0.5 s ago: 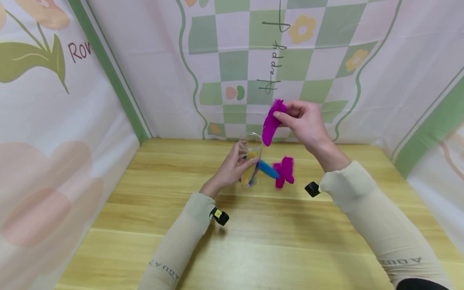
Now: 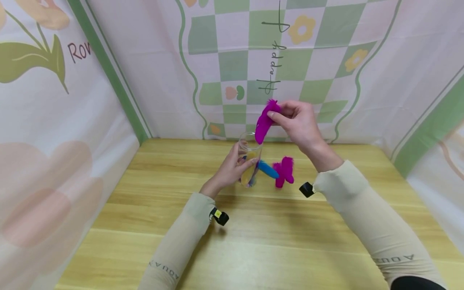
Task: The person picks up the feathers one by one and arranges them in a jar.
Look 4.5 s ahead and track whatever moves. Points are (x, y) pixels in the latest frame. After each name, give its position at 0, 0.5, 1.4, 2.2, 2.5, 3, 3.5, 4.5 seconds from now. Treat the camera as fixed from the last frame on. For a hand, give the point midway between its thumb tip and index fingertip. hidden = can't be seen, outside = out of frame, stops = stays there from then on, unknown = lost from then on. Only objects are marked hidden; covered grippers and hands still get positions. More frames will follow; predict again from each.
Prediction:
magenta feather: (265, 121) (263, 126) (255, 136) (251, 151) (246, 173) stops
right hand: (278, 112) (275, 120) (265, 128) (262, 135) (263, 135) (267, 136) (272, 138) (285, 146)

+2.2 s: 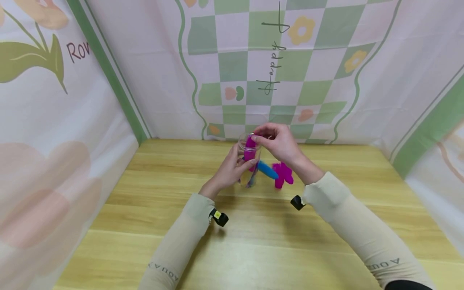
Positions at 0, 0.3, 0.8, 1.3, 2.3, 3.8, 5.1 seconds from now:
magenta feather: (250, 151) (245, 174) stops
right hand: (261, 136) (262, 136) (267, 137) (272, 139) (285, 147) (300, 162) (298, 163)

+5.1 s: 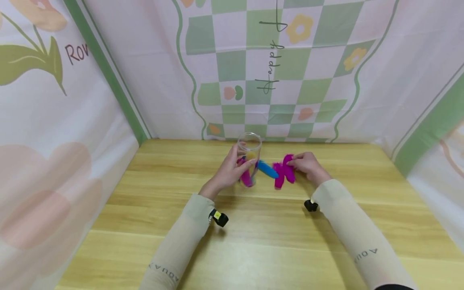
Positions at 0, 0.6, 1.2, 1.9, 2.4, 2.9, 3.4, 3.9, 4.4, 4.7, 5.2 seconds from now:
magenta feather: (289, 168) (289, 167) (288, 163) (288, 150) (284, 141) (279, 130) (269, 119) (258, 125) (251, 140) (244, 171) (244, 171)
right hand: (298, 162) (300, 162) (300, 159) (300, 148) (297, 139) (291, 130) (281, 121) (271, 125) (265, 135) (264, 135) (272, 136)

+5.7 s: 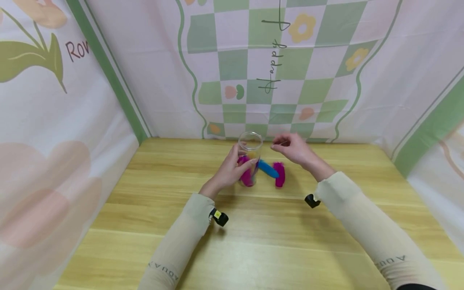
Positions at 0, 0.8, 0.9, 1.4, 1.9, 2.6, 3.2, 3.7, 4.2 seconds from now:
magenta feather: (280, 175) (280, 175) (280, 176) (284, 175) (287, 172) (294, 161) (280, 127) (254, 127) (253, 144)
right hand: (281, 146) (289, 165) (289, 166) (290, 167) (294, 164) (305, 151) (296, 117) (270, 118) (266, 132)

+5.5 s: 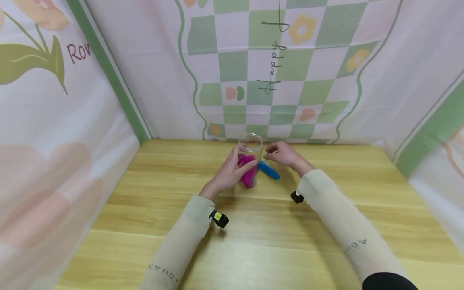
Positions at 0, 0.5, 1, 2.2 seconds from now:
blue feather: (268, 170) (268, 171) (270, 165) (269, 120)
right hand: (274, 154) (274, 167) (280, 165) (277, 122)

